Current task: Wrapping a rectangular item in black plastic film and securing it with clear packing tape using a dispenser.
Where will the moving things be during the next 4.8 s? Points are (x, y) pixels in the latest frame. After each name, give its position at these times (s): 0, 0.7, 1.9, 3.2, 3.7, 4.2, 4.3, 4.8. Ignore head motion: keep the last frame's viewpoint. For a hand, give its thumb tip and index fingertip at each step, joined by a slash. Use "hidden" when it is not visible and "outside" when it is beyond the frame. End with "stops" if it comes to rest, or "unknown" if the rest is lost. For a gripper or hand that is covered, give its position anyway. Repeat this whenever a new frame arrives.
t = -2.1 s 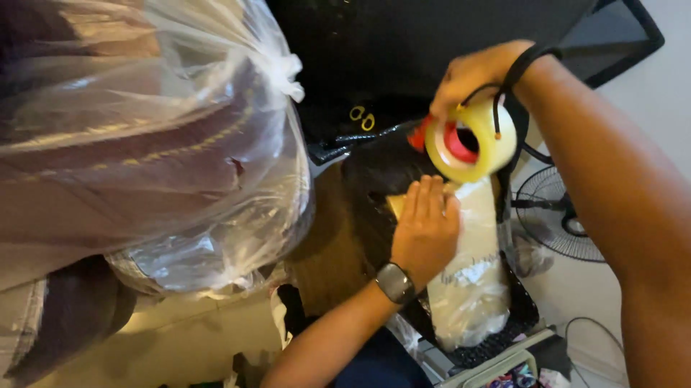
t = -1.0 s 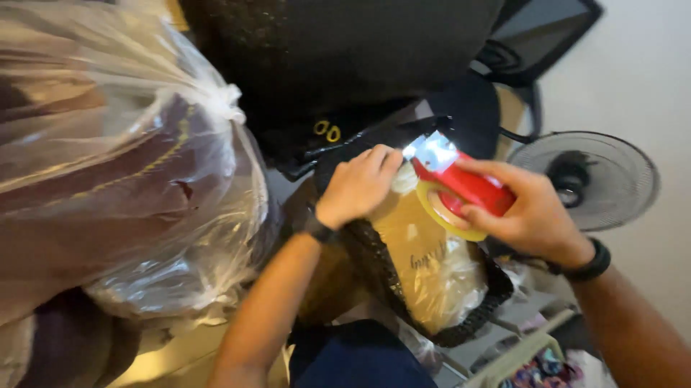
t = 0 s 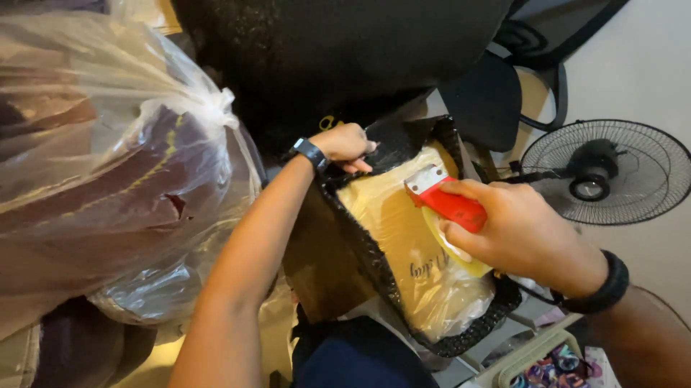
red tape dispenser with clear tape roll: (449, 211) (462, 164) outside (501, 384) (475, 354) (489, 366) (493, 361) (478, 333)
yellow package wrapped in black film: (419, 239) (427, 244) (455, 253) (454, 252) (463, 253) (436, 243) (434, 245) (473, 244)
left hand: (378, 144)/(367, 156) (393, 184)/(388, 139) (413, 193)/(425, 166) (451, 315)/(490, 294) (479, 355)/(503, 348) (466, 344)/(487, 331) (466, 342)/(485, 329) (522, 333)/(516, 329)
right hand: (451, 226)/(443, 187) (456, 145)/(448, 130) outside outside/(506, 380) (470, 374)/(475, 351) outside/(488, 361) outside/(488, 351) (469, 338)/(478, 312)

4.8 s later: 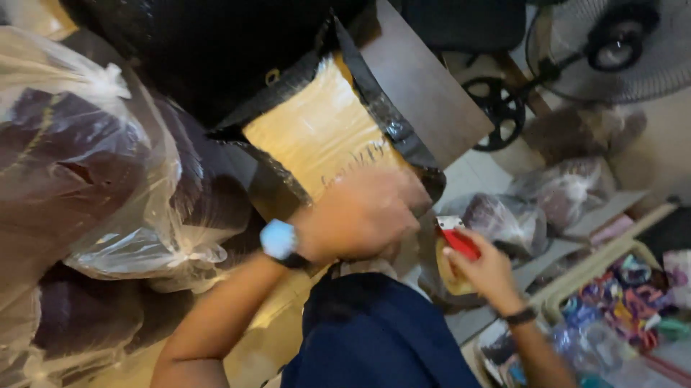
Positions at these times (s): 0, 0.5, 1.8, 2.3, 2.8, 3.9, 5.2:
red tape dispenser with clear tape roll: (458, 248) (472, 147) (538, 183) (530, 215) (560, 255) (581, 232) (575, 214)
yellow package wrapped in black film: (326, 135) (355, 155) (371, 140) stops
left hand: (426, 222)/(429, 221) (277, 153)/(258, 145) (521, 84)/(507, 92) (500, 155)/(518, 165) (515, 176)/(522, 187) (543, 199)/(538, 204) (535, 168)/(524, 187)
right hand: (447, 254)/(456, 226) (456, 171)/(455, 170) (524, 214)/(527, 191) (508, 256)/(508, 260) (555, 315)/(585, 280) (570, 309)/(600, 252) (548, 280)/(585, 235)

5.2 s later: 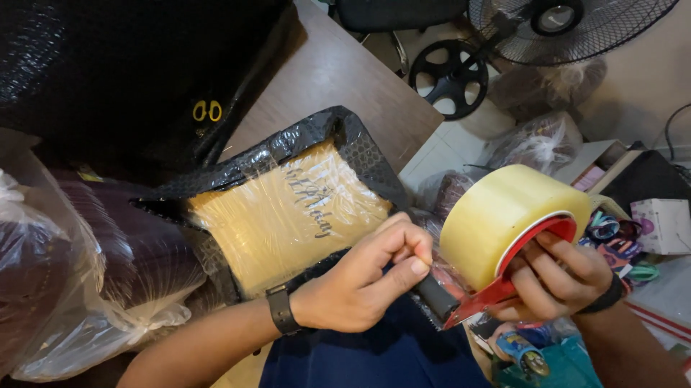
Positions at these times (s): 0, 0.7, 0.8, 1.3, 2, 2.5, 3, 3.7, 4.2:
red tape dispenser with clear tape roll: (505, 244) (492, 233) (485, 230) (428, 256) (392, 193) (418, 207) (442, 203) (432, 227) (420, 238)
yellow package wrapped in black film: (286, 211) (286, 211) (286, 211) (286, 211) (286, 211) (286, 211) (292, 224) (289, 226) (283, 224)
left hand: (424, 260)/(422, 269) (398, 248)/(362, 238) (389, 258)/(370, 223) (371, 240)/(369, 234) (300, 56)/(294, 66) (319, 90)/(315, 76) (405, 227)/(389, 214) (382, 208)/(383, 198) (378, 200)/(375, 196)
right hand: (486, 316)/(514, 269) (487, 308)/(510, 261) (478, 308)/(503, 259) (426, 288)/(414, 299) (394, 228)/(389, 169) (425, 220)/(411, 169) (448, 203)/(426, 168) (438, 241)/(424, 200) (419, 265)/(416, 217)

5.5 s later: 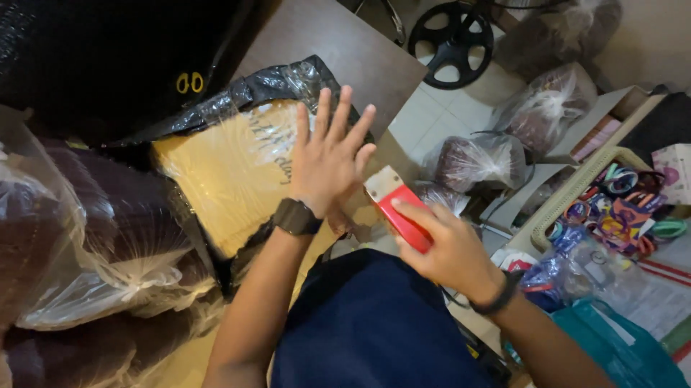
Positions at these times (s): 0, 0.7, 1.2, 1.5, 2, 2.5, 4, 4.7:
red tape dispenser with clear tape roll: (402, 213) (406, 215) (427, 230) (395, 181) (397, 198) (389, 190) (405, 145) (343, 75)
yellow package wrapped in black film: (254, 167) (255, 162) (260, 159) (260, 159) (260, 159) (260, 159) (263, 150) (259, 143)
left hand: (376, 144)/(372, 108) (375, 184)/(366, 106) (402, 177)/(401, 193) (358, 100)/(361, 104) (288, 24)/(283, 43) (302, 30)/outside (153, 111)/(160, 131) (219, 246)/(182, 244)
right hand: (394, 242)/(391, 206) (387, 224)/(389, 211) (421, 254)/(424, 230) (387, 217)/(392, 172) (389, 227)/(391, 186) (392, 220)/(385, 178) (383, 169)/(387, 150) (337, 111)/(330, 85)

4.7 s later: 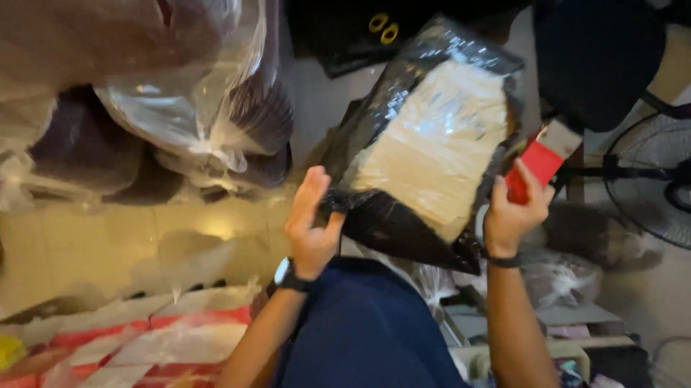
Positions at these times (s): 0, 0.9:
red tape dispenser with clear tape roll: (537, 164) (525, 208)
left hand: (343, 201)/(326, 177) (457, 269)/(412, 217)
right hand: (496, 178)/(519, 161) (474, 237)/(506, 207)

